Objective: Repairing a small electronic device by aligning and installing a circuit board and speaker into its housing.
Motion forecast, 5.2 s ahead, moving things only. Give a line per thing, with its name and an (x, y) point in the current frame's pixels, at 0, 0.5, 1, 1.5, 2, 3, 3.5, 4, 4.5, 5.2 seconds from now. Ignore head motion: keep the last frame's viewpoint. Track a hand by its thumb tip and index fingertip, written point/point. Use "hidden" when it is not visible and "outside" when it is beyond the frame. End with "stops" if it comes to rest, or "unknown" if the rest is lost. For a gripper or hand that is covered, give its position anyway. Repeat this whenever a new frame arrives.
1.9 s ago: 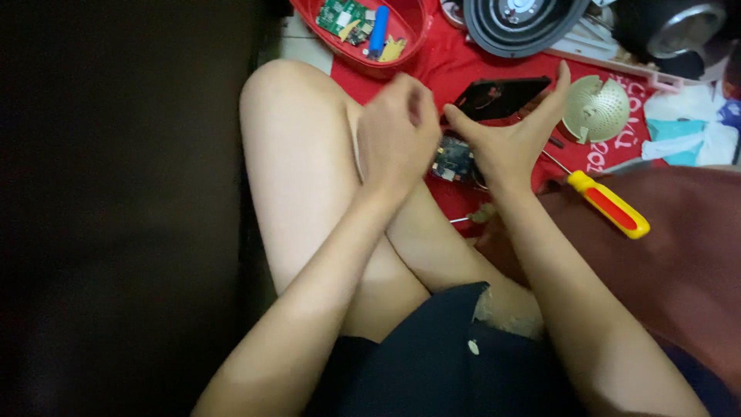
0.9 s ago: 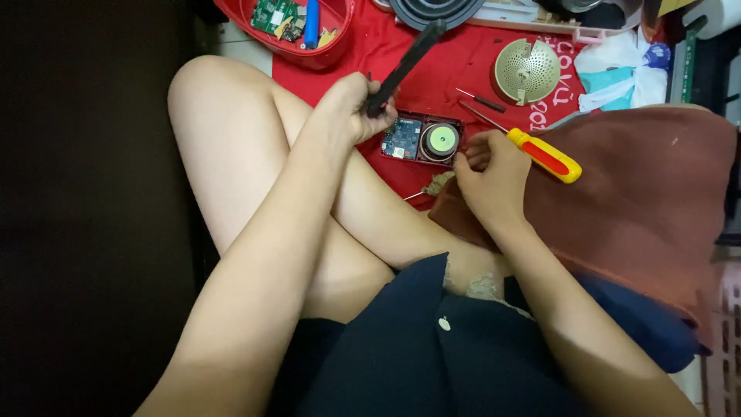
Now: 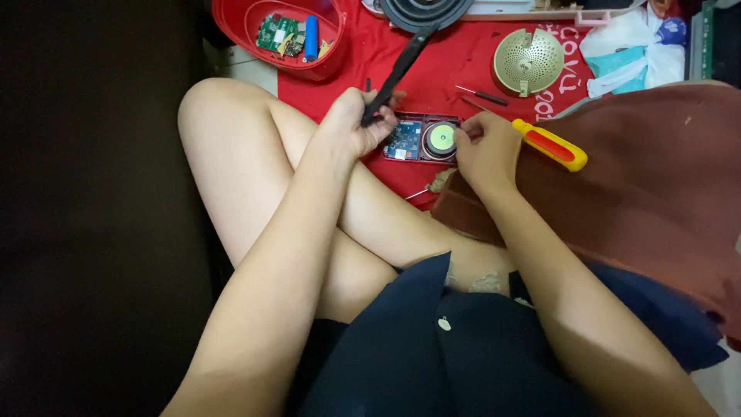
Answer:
black plastic back cover: (397, 72) (395, 69) (401, 80) (379, 68) (382, 69) (382, 68) (390, 70) (415, 105) (427, 127) (405, 95)
red device housing: (421, 139) (424, 140) (425, 144) (425, 146) (425, 146) (424, 149) (426, 149) (427, 149) (428, 158) (429, 148)
left hand: (376, 88)/(391, 93) (387, 109)/(404, 105) (378, 102)/(395, 108) (373, 108)/(398, 96) (381, 107)/(406, 96) (380, 109)/(397, 98) (386, 111)/(409, 101) (372, 87)/(383, 100) (391, 96)/(396, 102) (354, 95)/(367, 100)
right hand: (460, 136)/(463, 130) (459, 138)/(461, 132) (470, 141)/(471, 139) (469, 144)/(466, 141) stops

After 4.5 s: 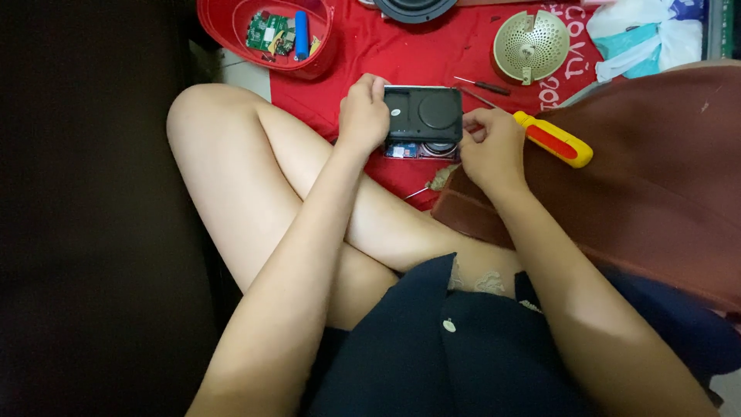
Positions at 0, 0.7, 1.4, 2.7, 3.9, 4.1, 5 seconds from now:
black plastic back cover: (419, 114) (394, 81) (383, 88) (344, 114) stops
red device housing: (421, 146) (422, 136) (415, 135) (408, 136) (411, 137) stops
small round speaker: (440, 147) (440, 147) (440, 147) (425, 138) stops
left hand: (378, 83)/(384, 88) (340, 84)/(355, 88) (346, 87)/(350, 97) (390, 120)/(389, 113) (390, 123)/(390, 114) (391, 128)/(391, 116) (390, 133)/(391, 123)
right hand: (464, 135)/(461, 128) (464, 133)/(464, 126) (472, 149)/(474, 137) (416, 149)/(455, 133) (428, 162)/(443, 122) (423, 157)/(446, 134) (433, 162)/(432, 128)

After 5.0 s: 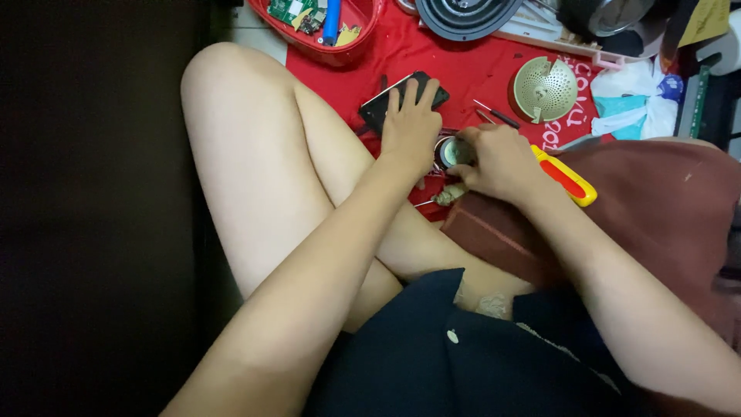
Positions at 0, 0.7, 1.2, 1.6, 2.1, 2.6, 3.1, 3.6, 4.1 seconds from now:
red device housing: (439, 149) (438, 150) (437, 159) (437, 159) (437, 159) (436, 159) (454, 148) (457, 144) (453, 149)
blue circuit board: (420, 151) (420, 151) (420, 151) (420, 151) (416, 155) (418, 157) (438, 142) (442, 137) (436, 141)
left hand: (419, 138)/(421, 129) (420, 138)/(423, 129) (391, 158)/(375, 135) (395, 154)/(376, 143) (407, 178)/(396, 167) (433, 175)/(427, 176) (439, 159)/(430, 162) (443, 161)/(434, 157) (443, 158)/(436, 165)
right hand: (459, 172)/(464, 142) (452, 168)/(476, 150) (459, 176)/(469, 143) (441, 164)/(446, 160) (429, 164)/(433, 161) (434, 168)/(433, 163) (455, 154)/(450, 145) (463, 146)/(452, 142) (454, 143)/(454, 136)

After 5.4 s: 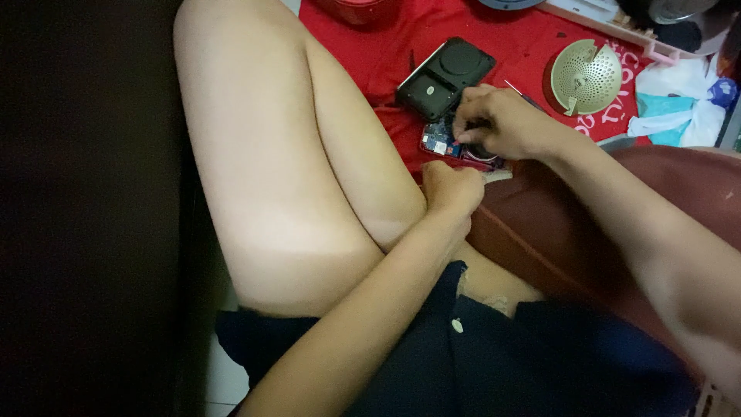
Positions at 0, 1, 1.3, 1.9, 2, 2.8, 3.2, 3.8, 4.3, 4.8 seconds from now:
left hand: (464, 178)/(458, 169) (449, 176)/(418, 160) (448, 169)/(429, 161) (434, 147)/(432, 152) (437, 147)/(429, 151) (437, 148)/(432, 153) (437, 147)/(430, 152) (446, 154)/(412, 146) (460, 144)/(454, 144) (455, 143)/(455, 147)
right hand: (464, 143)/(469, 140) (449, 139)/(460, 144) (448, 146)/(452, 152) (450, 145)/(455, 142) (449, 145)/(456, 142) (454, 143)/(458, 145) (457, 144)/(465, 141) (462, 132)/(471, 131) (463, 135)/(465, 136) (464, 136)/(464, 138)

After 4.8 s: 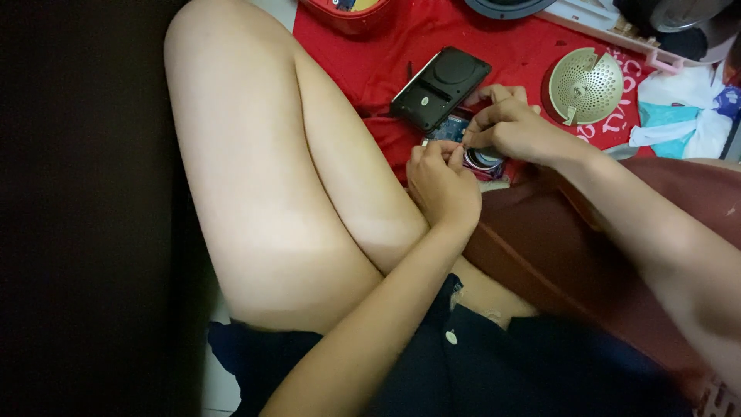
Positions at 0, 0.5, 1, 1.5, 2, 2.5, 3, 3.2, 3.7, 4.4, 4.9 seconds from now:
black plastic back cover: (440, 89) (440, 89) (440, 89) (440, 89) (440, 89) (440, 89) (440, 89) (440, 89) (440, 89) (455, 68) (474, 58)
red device housing: (467, 144) (467, 144) (460, 153) (458, 153) (457, 152) (454, 149) (456, 142) (468, 141) (478, 138) (495, 144) (495, 144)
blue circuit board: (448, 132) (442, 136) (440, 140) (437, 140) (437, 139) (437, 137) (438, 133) (472, 141) stops
yellow and red screwdriver: (590, 204) (590, 204) (590, 204) (590, 204) (590, 204) (590, 204) (590, 204) (590, 204) (590, 204) (576, 158) (636, 247)
left hand: (458, 149)/(459, 153) (452, 152)/(456, 159) (446, 175)/(433, 170) (445, 178)/(432, 168) (446, 180)/(428, 163) (448, 174)/(422, 159) (444, 175)/(426, 162) (483, 206)/(440, 168) (478, 167)/(476, 133) (463, 108)/(426, 57) (502, 61)/(460, 69)
right hand: (468, 141)/(468, 143) (463, 147)/(462, 141) (463, 149)/(461, 145) (464, 149)/(459, 146) (454, 148)/(464, 146) (456, 153)/(461, 153) (461, 135)/(459, 133) (531, 109)/(513, 101) (553, 172)/(546, 161) (551, 184)/(550, 177) (574, 197)/(568, 188)

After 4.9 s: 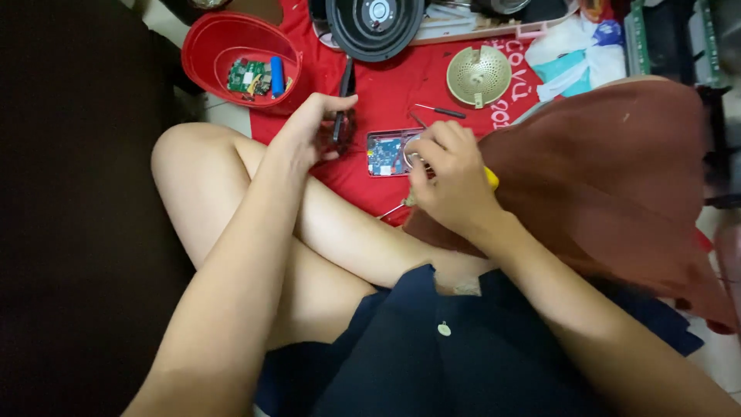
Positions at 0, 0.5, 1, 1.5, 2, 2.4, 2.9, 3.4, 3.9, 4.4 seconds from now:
black plastic back cover: (344, 104) (373, 114) (350, 114) (314, 111) (306, 111) (303, 116) (314, 121) (332, 137) (330, 158) (330, 158)
yellow and red screwdriver: (480, 174) (378, 189) (378, 189) (368, 193) (426, 115) (436, 31) (291, 122) stops
left hand: (355, 98)/(342, 114) (371, 114)/(378, 121) (352, 103)/(359, 121) (314, 95)/(333, 109) (309, 96)/(322, 110) (310, 104)/(327, 116) (343, 100)/(347, 126) (352, 149)/(309, 135) (382, 160)/(375, 130) (382, 156)/(376, 135)
right hand: (416, 159)/(407, 155) (363, 159)/(372, 143) (398, 166)/(401, 145) (390, 183)/(381, 173) (447, 135)/(444, 111) (466, 57)/(466, 28) (383, 91)/(386, 83) (417, 166)/(418, 137) (415, 170)/(416, 135) (421, 171)/(419, 135)

